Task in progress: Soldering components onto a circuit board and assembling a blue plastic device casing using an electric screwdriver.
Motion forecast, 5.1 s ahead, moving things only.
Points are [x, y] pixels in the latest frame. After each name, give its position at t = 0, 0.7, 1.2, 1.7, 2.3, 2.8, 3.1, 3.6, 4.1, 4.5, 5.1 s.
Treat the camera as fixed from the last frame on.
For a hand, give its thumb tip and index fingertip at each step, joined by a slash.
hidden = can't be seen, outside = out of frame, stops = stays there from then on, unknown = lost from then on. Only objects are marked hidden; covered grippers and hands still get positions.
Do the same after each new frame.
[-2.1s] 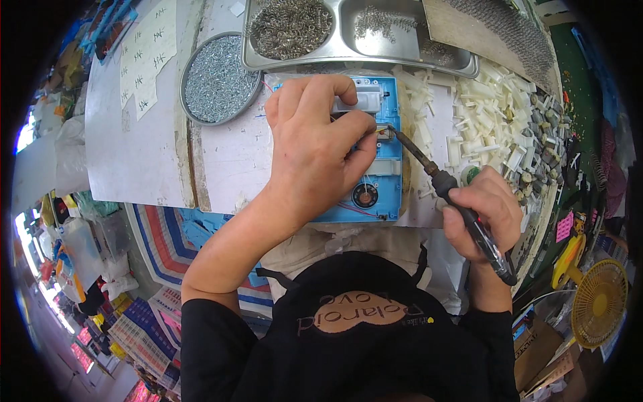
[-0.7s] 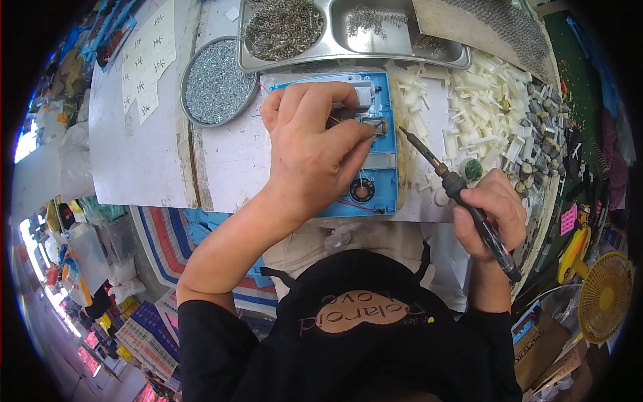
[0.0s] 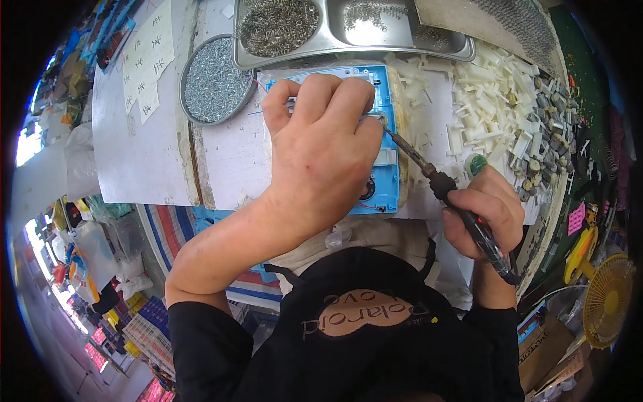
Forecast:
black soldering iron: [446, 190] [445, 187] [454, 192] [452, 193] [456, 190] [471, 185] [477, 182] [478, 175] [467, 158] [360, 75] [433, 82]
thin red wire: [262, 85] [262, 85] [262, 85] [262, 85] [267, 94] [271, 102] [273, 106] [286, 112] [336, 114] [332, 115] [315, 118]
left hand: [360, 139]/[361, 137] [361, 138]/[360, 137] [361, 136]/[362, 134] [360, 135]/[362, 135] [359, 132]/[368, 127] [284, 139]/[275, 112] [277, 107]/[270, 84] [270, 122]/[267, 110] [334, 124]/[333, 115] [338, 121]/[332, 110] [329, 119]/[321, 117]
right hand: [442, 205]/[455, 191] [440, 201]/[454, 189] [448, 204]/[462, 191] [445, 206]/[459, 193] [448, 202]/[463, 189] [466, 199]/[481, 183] [474, 201]/[491, 184] [479, 196]/[491, 177] [457, 202]/[482, 158] [347, 116]/[337, 62] [398, 114]/[420, 62]

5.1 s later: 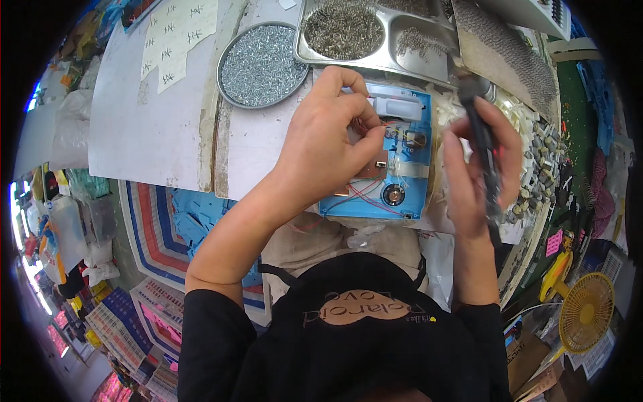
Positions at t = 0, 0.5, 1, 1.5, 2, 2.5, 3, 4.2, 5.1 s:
black soldering iron: [476, 119] [458, 188] [443, 182] [443, 181] [450, 184] [451, 184] [450, 182] [451, 182] [445, 176]
right hand: [441, 137]/[472, 102] [446, 199]/[464, 183] [433, 190]/[444, 173] [433, 188]/[444, 175] [441, 192]/[452, 177] [442, 194]/[452, 177] [439, 191]/[450, 176] [441, 192]/[457, 179] [439, 185]/[450, 172]

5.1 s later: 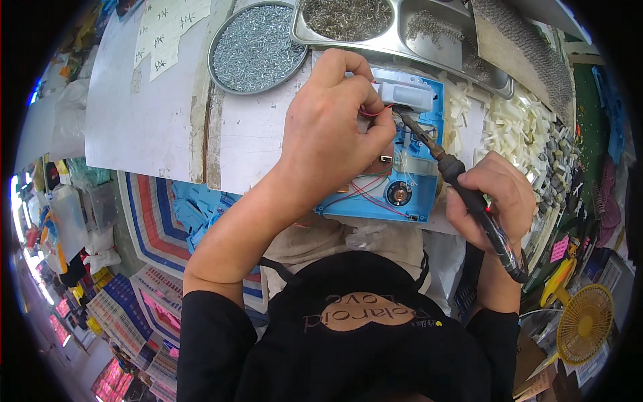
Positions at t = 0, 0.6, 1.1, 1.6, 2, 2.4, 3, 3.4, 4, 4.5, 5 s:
black soldering iron: [457, 177] [454, 173] [458, 178] [480, 196] [483, 194] [487, 192] [515, 191] [453, 126] [478, 237] [463, 234] [467, 235]
thin red wire: [376, 114] [376, 113] [377, 114] [373, 112] [376, 111] [374, 110] hidden hidden [363, 104] stops
left hand: [382, 113]/[371, 109] [383, 111]/[372, 108] [383, 112]/[373, 109] [383, 112]/[373, 109] [382, 116]/[373, 109] [378, 113]/[373, 103] [407, 149]/[408, 141] [404, 152]/[401, 144] [386, 177]/[395, 170] stops
right hand: [450, 185]/[464, 173] [446, 179]/[460, 170] [448, 185]/[463, 174] [469, 203]/[490, 196] unknown

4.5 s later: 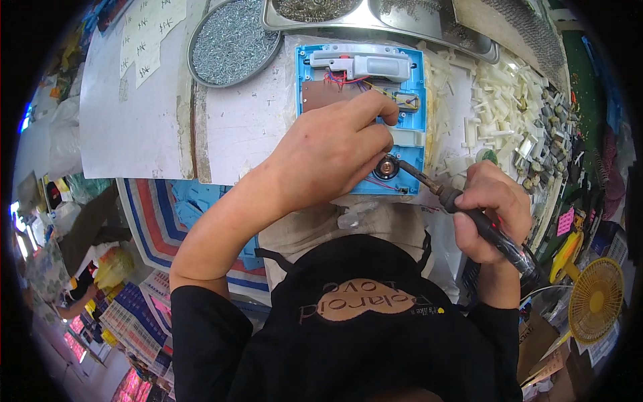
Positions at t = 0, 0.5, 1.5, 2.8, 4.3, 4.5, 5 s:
black soldering iron: [459, 205] [463, 205] [461, 206] [589, 236] hidden hidden hidden
left hand: [375, 154]/[382, 145] [374, 154]/[381, 145] [373, 168]/[377, 159] [366, 175]/[382, 161] [378, 120]/[394, 99] [384, 126]/[404, 100] [385, 131]/[400, 107]
right hand: [456, 214]/[463, 201] [461, 218]/[471, 202] [460, 216]/[469, 200] [603, 248]/[603, 247] [416, 100]/[434, 106] [420, 103]/[432, 110] [423, 102]/[436, 111]

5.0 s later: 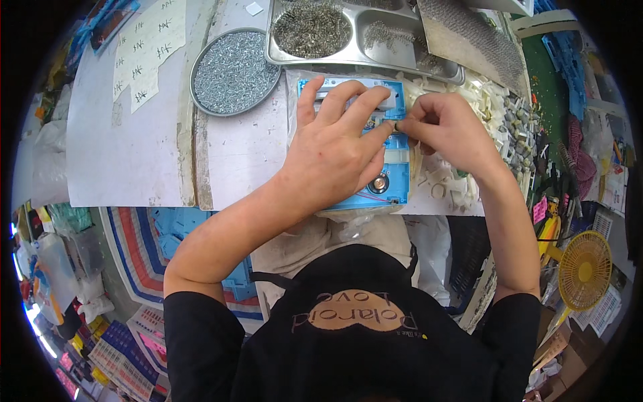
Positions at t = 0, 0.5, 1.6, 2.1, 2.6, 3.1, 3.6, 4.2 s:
blue plastic casing cover: hidden hidden hidden [573, 87] [582, 131] [498, 113] [502, 127] [488, 131]
left hand: [374, 151]/[385, 130] [373, 124]/[378, 111] [340, 143]/[350, 131] [347, 143]/[355, 127] [364, 121]/[374, 108] [370, 109]/[390, 91] [374, 125]/[386, 116] [381, 132]/[381, 121]
right hand: [403, 123]/[415, 130] [398, 127]/[406, 135] [562, 95]/[570, 93] [557, 68]/[555, 60] [608, 185]/[616, 142] [549, 167]/[549, 116] [547, 179]/[546, 128] [542, 179]/[544, 133]

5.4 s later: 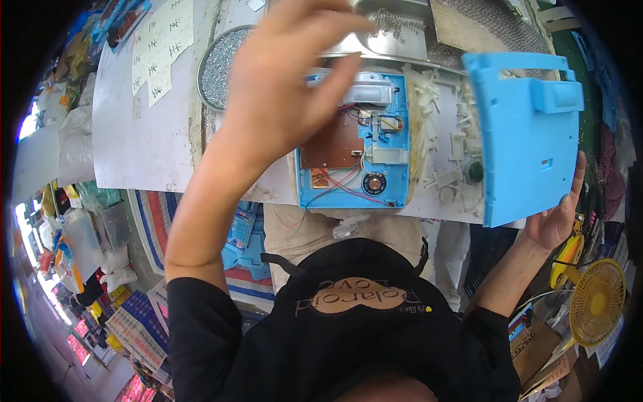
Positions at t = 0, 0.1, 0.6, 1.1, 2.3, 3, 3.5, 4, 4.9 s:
blue plastic casing cover: [527, 136] [538, 115] [489, 67] [499, 95] [348, 142] stops
small silver screw: hidden hidden hidden hidden hidden hidden [237, 51] [407, 74] [438, 82]
left hand: [353, 61]/[370, 39] [348, 72]/[360, 43] [384, 150]/[389, 129] [337, 113]/[349, 83] [327, 170]/[297, 122] [245, 81]/[236, 84] [240, 73]/[230, 78] [299, 96]/[285, 99] [308, 95]/[291, 90]
right hand: [563, 195]/[572, 146] [556, 181]/[563, 131] [550, 156]/[554, 92] [541, 174]/[547, 118] [396, 186]/[393, 129] [267, 62]/[265, 53] [244, 44]/[246, 33] [418, 82]/[419, 72] [450, 89]/[450, 78]

